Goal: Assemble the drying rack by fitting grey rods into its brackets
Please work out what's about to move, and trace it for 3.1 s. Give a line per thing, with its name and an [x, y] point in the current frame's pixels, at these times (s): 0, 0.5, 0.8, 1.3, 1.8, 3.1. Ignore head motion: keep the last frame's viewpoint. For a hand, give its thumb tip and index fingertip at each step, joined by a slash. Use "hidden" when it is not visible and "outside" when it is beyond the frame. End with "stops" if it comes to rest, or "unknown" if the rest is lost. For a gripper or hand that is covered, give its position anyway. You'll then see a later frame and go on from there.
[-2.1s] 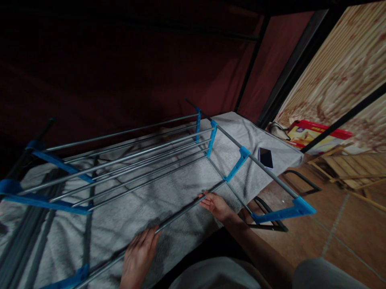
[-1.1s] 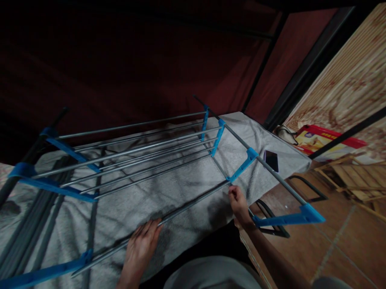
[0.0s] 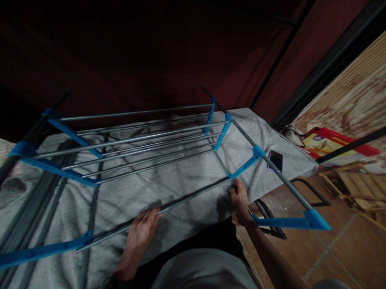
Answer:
left hand: [158, 216]/[161, 213] [161, 218]/[164, 215] [162, 219]/[164, 217] [90, 261]/[90, 252] [89, 253]/[90, 245] [89, 253]/[94, 244]

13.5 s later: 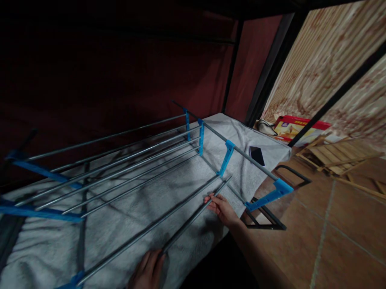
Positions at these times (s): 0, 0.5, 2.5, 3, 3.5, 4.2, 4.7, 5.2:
grey metal rod: [191, 221] [186, 226] [193, 217] [199, 215] [183, 233] [166, 236] [42, 256] [179, 227]
right hand: [211, 195]/[211, 196] [215, 198]/[214, 196] [236, 169]/[232, 178] [244, 169]/[242, 176] [232, 180]/[233, 184] [207, 207]/[204, 212] [186, 231]/[186, 205] unknown

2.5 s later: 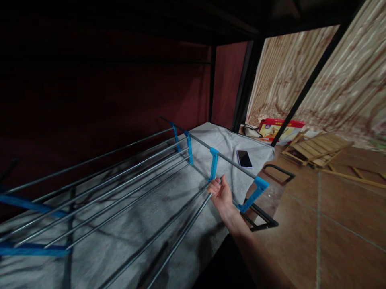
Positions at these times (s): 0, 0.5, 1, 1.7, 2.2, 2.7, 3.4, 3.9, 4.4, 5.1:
grey metal rod: [187, 230] [194, 226] [178, 249] [160, 254] [32, 277] [164, 235] [149, 244] [155, 243] [168, 251] [174, 250]
right hand: [224, 175]/[221, 184] [232, 174]/[231, 180] [222, 186]/[223, 190] [201, 217]/[199, 223] [178, 243]/[177, 217] unknown

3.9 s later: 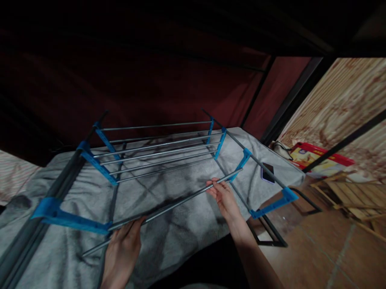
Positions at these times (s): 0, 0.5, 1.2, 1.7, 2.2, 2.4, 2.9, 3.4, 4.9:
grey metal rod: [181, 201] [183, 215] [187, 217] [187, 216] [185, 220] [185, 219] stops
left hand: [138, 230]/[146, 217] [157, 232]/[162, 222] [151, 250]/[158, 238] unknown
right hand: [215, 183]/[215, 181] [217, 200]/[217, 198] [218, 199]/[215, 199] [221, 198]/[215, 198] [219, 201]/[214, 198] [220, 202]/[215, 199] [199, 272]/[194, 260] [203, 278]/[197, 271] [223, 250]/[216, 242]

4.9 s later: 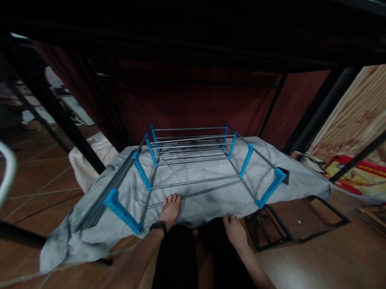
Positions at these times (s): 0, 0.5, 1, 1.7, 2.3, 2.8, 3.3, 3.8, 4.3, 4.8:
grey metal rod: [197, 193] [196, 196] [197, 179] [195, 172] [194, 171] [194, 172] [195, 169] stops
left hand: [176, 204]/[181, 200] [172, 206]/[178, 201] [171, 186]/[178, 182] [177, 176]/[182, 175] [177, 176]/[181, 175] [179, 176]/[181, 174] [185, 172]/[185, 172] [184, 172]/[185, 172] [181, 172]/[181, 170] [175, 167]/[176, 164]
right hand: [227, 226]/[222, 220] [223, 197]/[224, 200] [222, 177]/[223, 177] [210, 168]/[210, 168] [212, 167]/[213, 166] [212, 166]/[214, 166] [211, 162]/[212, 164] [208, 162]/[209, 163] [213, 160]/[213, 161] [208, 167]/[208, 166]

